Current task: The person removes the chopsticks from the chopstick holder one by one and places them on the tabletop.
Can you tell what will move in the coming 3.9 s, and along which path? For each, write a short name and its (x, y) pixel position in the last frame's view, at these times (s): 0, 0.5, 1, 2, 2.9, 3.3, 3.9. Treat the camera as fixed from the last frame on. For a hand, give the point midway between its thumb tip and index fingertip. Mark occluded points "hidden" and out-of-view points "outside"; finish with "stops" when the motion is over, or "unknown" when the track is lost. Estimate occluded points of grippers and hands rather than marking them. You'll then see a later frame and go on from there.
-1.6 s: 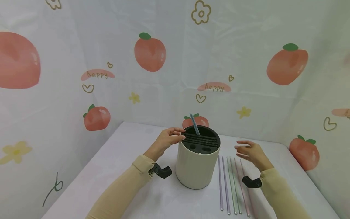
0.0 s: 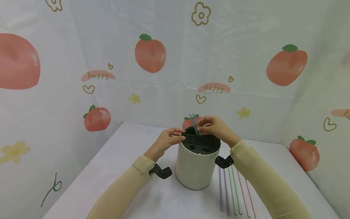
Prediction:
blue chopstick: (196, 125) (223, 104) (260, 115) (255, 187) stops
right hand: (196, 128) (226, 94) (269, 97) (250, 171) (249, 174) (248, 173) (246, 145)

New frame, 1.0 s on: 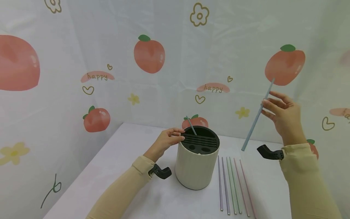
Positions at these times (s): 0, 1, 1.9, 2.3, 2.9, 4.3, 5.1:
blue chopstick: (259, 114) (255, 187) stops
blue chopstick: (191, 126) (191, 126) (191, 126) (191, 126) (191, 126) (192, 126) (228, 100)
right hand: (267, 96) (249, 170) (248, 173) (248, 173) (245, 144) (191, 131) (232, 92)

